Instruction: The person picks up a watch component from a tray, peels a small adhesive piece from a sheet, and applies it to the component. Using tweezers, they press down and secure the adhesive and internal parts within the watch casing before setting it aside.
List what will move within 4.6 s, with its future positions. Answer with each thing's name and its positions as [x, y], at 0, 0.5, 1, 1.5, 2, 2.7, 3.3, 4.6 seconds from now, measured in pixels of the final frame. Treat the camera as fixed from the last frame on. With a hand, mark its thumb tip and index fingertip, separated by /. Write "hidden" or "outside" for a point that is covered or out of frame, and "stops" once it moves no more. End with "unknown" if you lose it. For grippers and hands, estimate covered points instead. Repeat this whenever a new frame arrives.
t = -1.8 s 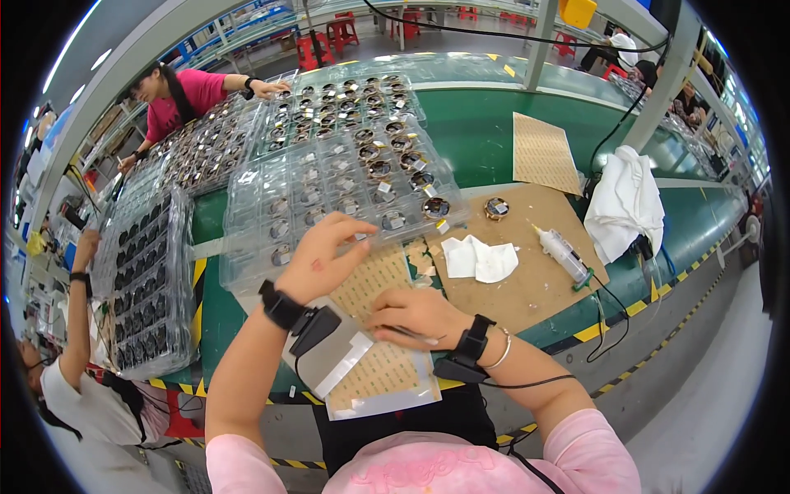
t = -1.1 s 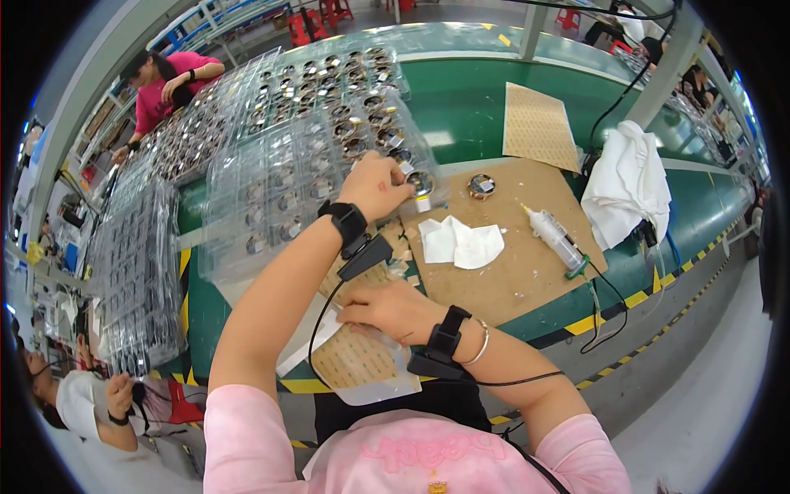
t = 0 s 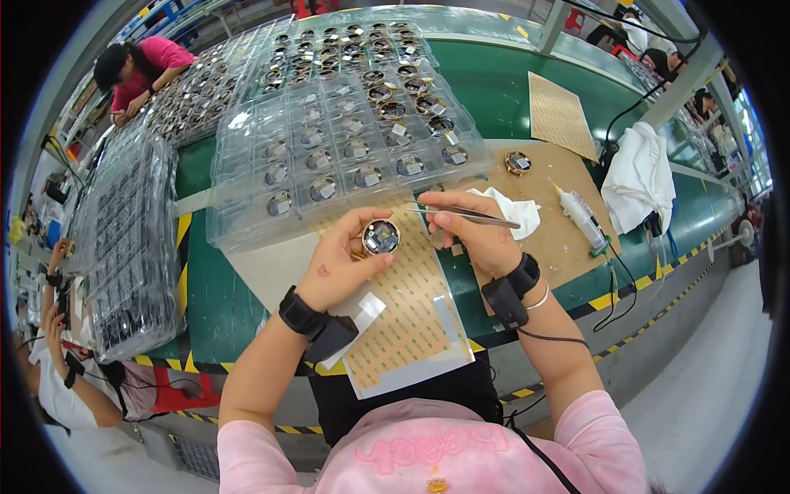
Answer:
round gold watch casing: [380, 237] [377, 255] stops
metal tweezers: [464, 214] [409, 224] [401, 231] [401, 234] [401, 236] [410, 235] [410, 238] [408, 227]
left hand: [390, 250]/[390, 214] [370, 247]/[369, 209] [370, 245]/[361, 217] [368, 248]/[368, 215] [365, 249]/[367, 219] [369, 252]/[374, 221] stops
right hand: [438, 215]/[424, 202] [387, 233]/[378, 219] [382, 238]/[379, 225] [380, 238]/[379, 225] [382, 240]/[380, 228] [389, 239]/[386, 230] stops

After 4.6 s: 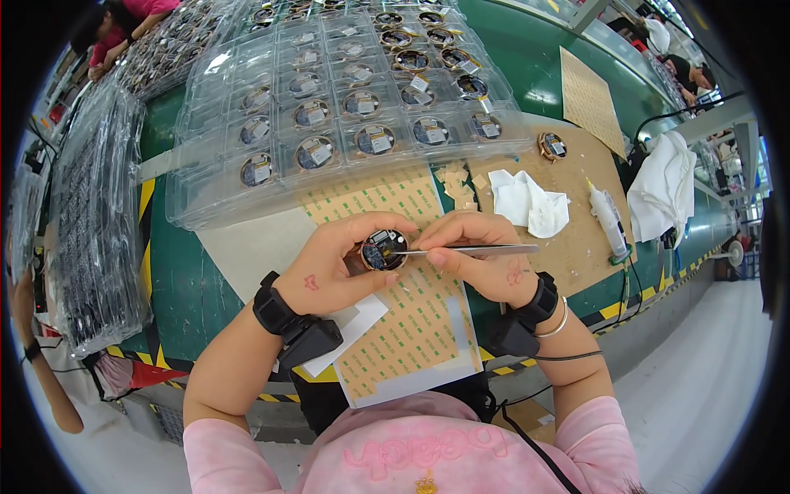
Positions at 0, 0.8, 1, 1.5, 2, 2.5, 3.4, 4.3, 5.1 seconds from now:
round gold watch casing: [384, 249] [382, 250] [386, 251] [385, 258] [376, 252] [378, 252] [384, 254] [324, 322] [381, 289]
metal tweezers: [467, 251] [465, 247] [470, 245] [468, 248] [460, 270] [454, 262] [479, 264] [372, 379] [436, 323]
left hand: [393, 281]/[409, 228] [389, 280]/[406, 231] [391, 281]/[409, 232] [392, 290]/[409, 240] [385, 285]/[401, 233] [387, 283]/[405, 232] [393, 283]/[406, 237] [336, 352]/[345, 302] [391, 319]/[410, 271]
right hand: [431, 260]/[426, 251] [428, 254]/[424, 243] [433, 253]/[427, 244] [434, 257]/[427, 253] [424, 274]/[422, 261] [423, 270]/[418, 257] [446, 263]/[443, 256] [343, 331]/[327, 329] [426, 299]/[404, 295]

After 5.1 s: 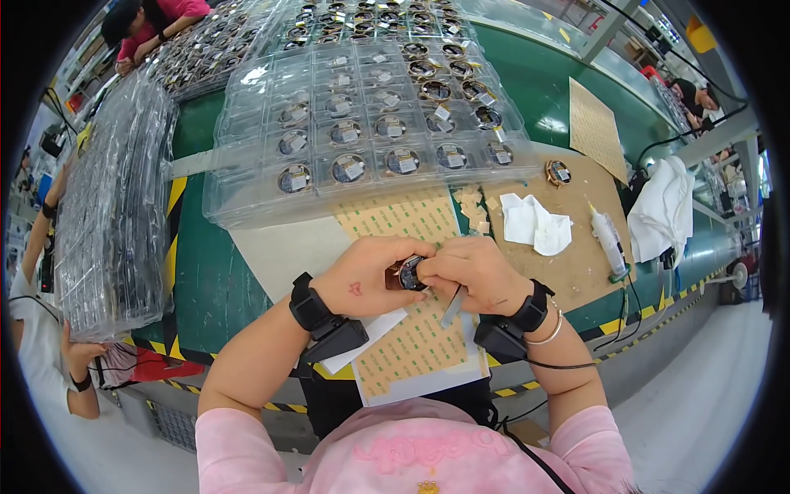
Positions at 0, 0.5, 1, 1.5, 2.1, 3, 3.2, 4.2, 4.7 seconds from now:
round gold watch casing: [413, 273] [415, 275] [413, 278] [410, 271] [379, 294] [351, 346] [365, 328] [434, 339] [419, 331]
metal tweezers: [456, 301] [463, 295] [468, 295] [488, 242] [475, 256] [464, 304] [554, 277] [475, 419] [435, 421]
left hand: [420, 297]/[437, 258] [419, 299]/[437, 257] [417, 302]/[439, 259] [408, 299]/[431, 258] [381, 322]/[401, 269] [358, 381]/[380, 325] [376, 363]/[395, 312] [432, 364]/[453, 328] [419, 357]/[438, 320]
right hand: [448, 284]/[432, 276] [441, 281]/[438, 278] [438, 286]/[441, 282] [470, 246]/[475, 242] [467, 254]/[475, 248] [462, 303]/[465, 302] [522, 267]/[509, 281] [450, 423]/[453, 416] [407, 428]/[415, 423]

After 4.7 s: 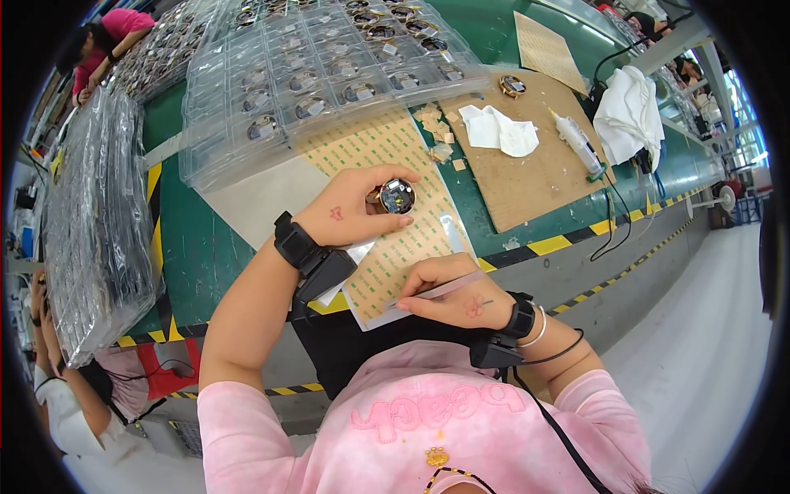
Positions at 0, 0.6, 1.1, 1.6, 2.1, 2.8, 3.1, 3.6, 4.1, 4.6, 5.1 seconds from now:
round gold watch casing: [396, 196] [393, 197] [393, 192] [400, 187] [403, 183] [396, 181] [393, 181] [397, 181] [397, 174] [396, 172] [393, 169]
metal tweezers: [434, 291] [433, 295] [460, 280] [481, 178] [474, 175] [459, 215] [468, 204] [469, 184] [499, 168] [506, 164] [510, 153]
small tan adhesive piece with backing: hidden hidden [393, 311] [410, 191] [404, 191] [397, 189] [398, 188] [400, 188] [439, 149] [457, 152] [457, 152]
left hand: [402, 223]/[413, 184] [399, 224]/[411, 184] [397, 218]/[414, 177] [399, 212]/[420, 172] [402, 207]/[422, 169] [398, 183]/[415, 172] [397, 180]/[412, 171] [401, 202]/[413, 167] [403, 197]/[417, 159] [402, 195]/[415, 157] [399, 199]/[412, 149]
right hand: [406, 305]/[414, 299] [403, 310]/[407, 302] [429, 298]/[432, 290] [452, 172]/[451, 179] [440, 176]/[442, 176] [430, 205]/[436, 190] [429, 197]/[437, 182] [432, 183]/[436, 178] [464, 159]/[466, 153] [482, 153]/[486, 139] [489, 138]/[476, 135]

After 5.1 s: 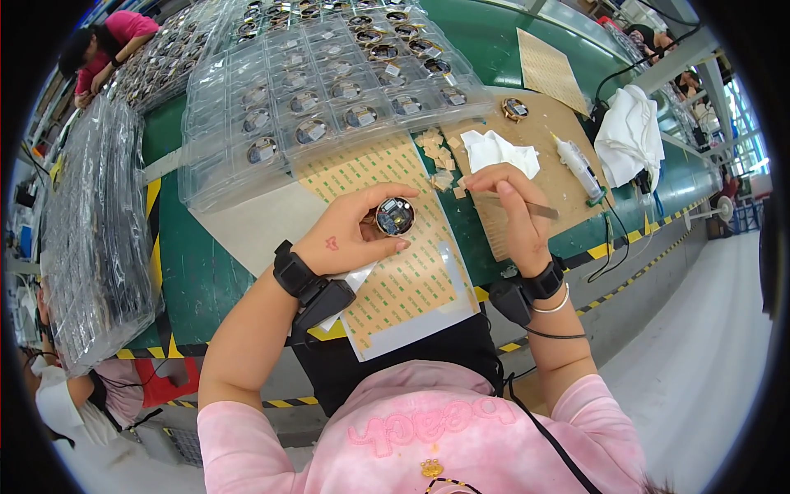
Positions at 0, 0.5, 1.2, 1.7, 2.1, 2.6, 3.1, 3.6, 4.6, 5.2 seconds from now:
round gold watch casing: [394, 216] [371, 185] [357, 164] [351, 169] [349, 183] [350, 187] [349, 186] [352, 186] [359, 192] [361, 192]
metal tweezers: [512, 203] [471, 181] [362, 233] [374, 222] [382, 213] [390, 180] [393, 182] [401, 183] stops
left hand: [399, 247]/[413, 195] [376, 216]/[377, 154] [339, 222]/[351, 140] [343, 208]/[346, 147] [347, 200]/[353, 154] [346, 202]/[355, 163] [342, 204]/[357, 159] [350, 194]/[359, 159] [355, 194]/[365, 168] [357, 198]/[367, 169]
right hand: [491, 186]/[479, 184] [442, 162]/[424, 169] [362, 221]/[344, 200] [363, 217]/[350, 202] [366, 200]/[358, 190] [370, 186]/[368, 170] [370, 186]/[367, 171] [372, 185]/[372, 169] [376, 188]/[373, 177] [375, 188]/[378, 178]

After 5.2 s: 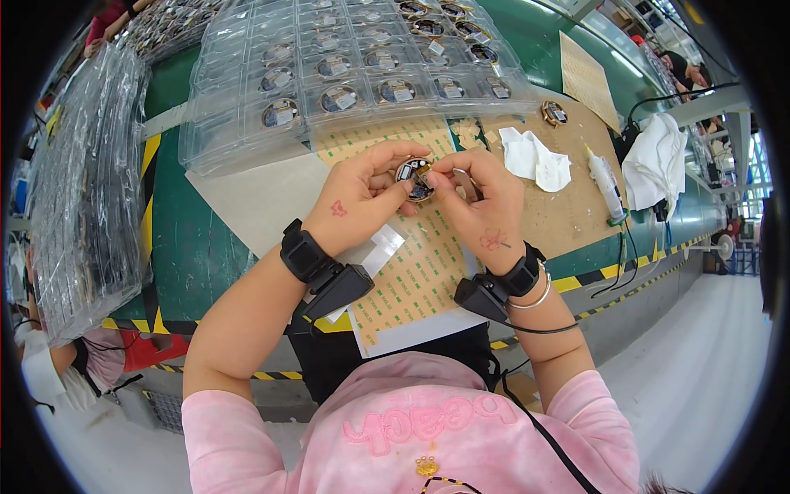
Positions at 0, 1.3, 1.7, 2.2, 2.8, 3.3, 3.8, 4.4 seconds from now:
round gold watch casing: [415, 179] [411, 179] [411, 180] [421, 182] [416, 175] [349, 229] [357, 234] [320, 268]
metal tweezers: [467, 185] [450, 193] [437, 198] [478, 168] [471, 159] [435, 198] [442, 210] [416, 248]
right hand: [433, 177]/[440, 166] [433, 184]/[422, 164] [439, 188]/[420, 167] [439, 181]/[442, 161] [434, 177]/[427, 159] [383, 238]/[375, 197] [393, 234]/[384, 197] [353, 273]/[356, 238]

